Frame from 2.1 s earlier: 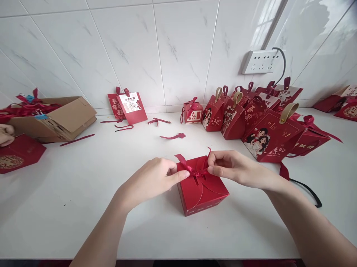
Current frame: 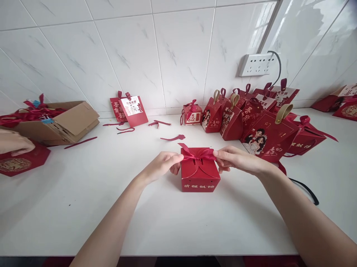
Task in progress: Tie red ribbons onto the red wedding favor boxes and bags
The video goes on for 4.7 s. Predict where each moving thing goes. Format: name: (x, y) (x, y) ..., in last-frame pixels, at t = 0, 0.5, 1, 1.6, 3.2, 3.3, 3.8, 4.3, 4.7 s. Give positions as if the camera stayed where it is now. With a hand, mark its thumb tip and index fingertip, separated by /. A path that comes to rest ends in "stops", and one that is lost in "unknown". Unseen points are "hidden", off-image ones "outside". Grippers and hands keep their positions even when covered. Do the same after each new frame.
red square favor box with ribbon bow: (199, 171) (198, 169) (190, 167) (182, 167) (186, 154) stops
left hand: (185, 156)/(177, 171) (182, 157)/(173, 167) (177, 150)/(167, 161) (160, 137)/(160, 139) unknown
right hand: (211, 153)/(225, 164) (209, 152)/(220, 161) (217, 148)/(220, 159) (211, 156)/(211, 160) (193, 165)/(201, 135) stops

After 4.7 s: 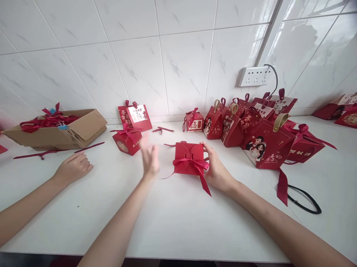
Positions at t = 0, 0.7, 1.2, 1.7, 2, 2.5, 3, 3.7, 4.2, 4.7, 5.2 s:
red square favor box with ribbon bow: (189, 159) (193, 153) (198, 157) (191, 145) stops
red hexagonal favor box with bow and gold emblem: (128, 141) (149, 136) (164, 144) (190, 147) (196, 169) (205, 164) (193, 170) (190, 171) (192, 169) (190, 163) (191, 161)
left hand: (157, 145)/(148, 135) (155, 152)/(137, 125) (161, 170)/(147, 119) (187, 179)/(171, 130) (195, 192)/(180, 145) (183, 187)/(188, 141) (177, 165)/(185, 144) (188, 161)/(183, 151) (187, 166)/(181, 169) (181, 154)/(175, 159) (177, 154)/(177, 160)
right hand: (195, 170)/(203, 141) (194, 168)/(207, 138) (197, 164)/(209, 138) (235, 163)/(225, 125) (209, 169)/(206, 143) (224, 162)/(210, 138) (199, 187)/(205, 145) (211, 159)/(202, 155) (202, 160)/(211, 166) (204, 157)/(209, 165) (206, 157)/(215, 163)

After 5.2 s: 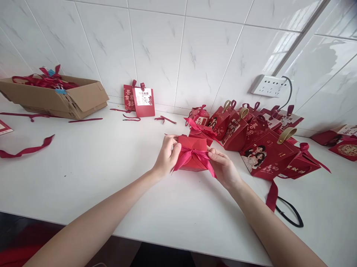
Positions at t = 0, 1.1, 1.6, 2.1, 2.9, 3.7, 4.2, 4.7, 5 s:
red square favor box with ribbon bow: (201, 133) (201, 133) (204, 141) (209, 152) (199, 149) (198, 152) (191, 158) (204, 156) (204, 156)
red hexagonal favor box with bow and gold emblem: (192, 154) (189, 157) (175, 149) (163, 133) stops
left hand: (178, 144)/(176, 150) (182, 170)/(187, 140) (168, 158)/(174, 137) unknown
right hand: (207, 153)/(215, 161) (216, 156)/(205, 155) unknown

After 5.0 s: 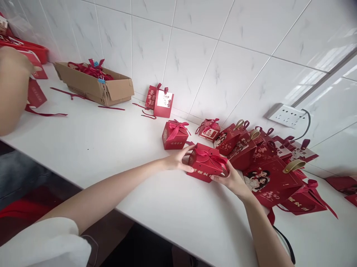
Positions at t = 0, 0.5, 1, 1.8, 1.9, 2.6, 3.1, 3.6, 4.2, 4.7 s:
red square favor box with ribbon bow: (208, 163) (198, 163) (196, 165) stops
left hand: (191, 168)/(197, 145) (199, 158)/(196, 145) (196, 154)/(199, 160) (195, 156)/(204, 164) (196, 160)/(204, 164) (197, 167)/(205, 161) (197, 166)/(205, 161) (197, 166)/(206, 164) (199, 168)/(205, 163) (196, 174)/(205, 163)
right hand: (212, 174)/(215, 153) (204, 176)/(205, 159) (220, 158)/(218, 173) (210, 174)/(214, 183) (208, 177)/(212, 187) (217, 164)/(206, 182) (204, 174)/(201, 188) (207, 179)/(198, 190) (193, 179)/(194, 187) (203, 178)/(195, 183)

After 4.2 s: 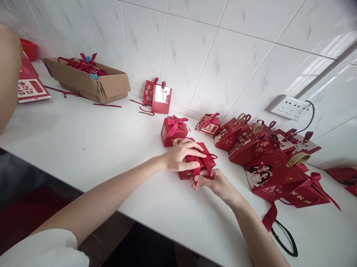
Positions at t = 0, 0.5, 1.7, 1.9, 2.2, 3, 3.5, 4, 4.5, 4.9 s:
left hand: (200, 165)/(206, 160) (197, 171)/(206, 159) (195, 171)/(205, 164) (195, 171)/(205, 163) (195, 170)/(205, 163) (195, 171)/(205, 163) (195, 171)/(206, 164) (195, 172)/(208, 168) stops
right hand: (194, 177)/(195, 184) (204, 175)/(196, 181) (202, 172)/(197, 184) (200, 173)/(197, 184) (199, 174)/(197, 185) (207, 169)/(205, 165) (226, 154)/(220, 157) (213, 158)/(216, 171) (218, 157)/(219, 163) (216, 158)/(215, 169)

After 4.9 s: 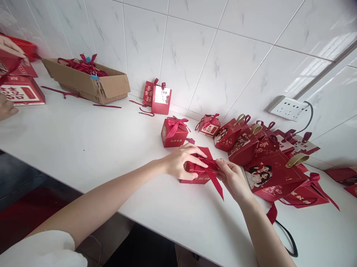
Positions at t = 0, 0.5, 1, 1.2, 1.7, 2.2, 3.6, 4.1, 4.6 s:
left hand: (196, 175)/(208, 170) (197, 177)/(208, 171) (197, 176)/(208, 170) (197, 176)/(208, 171) (197, 177)/(209, 171) (197, 177)/(209, 171) (195, 164)/(182, 167) (190, 162)/(181, 163) (189, 161)/(180, 163)
right hand: (216, 158)/(215, 170) (221, 155)/(217, 161) (216, 162)/(214, 162) (215, 161)/(213, 160) (217, 158)/(215, 162) (217, 159)/(219, 171) (214, 161)/(211, 171) (214, 162)/(213, 170) (215, 162)/(215, 171)

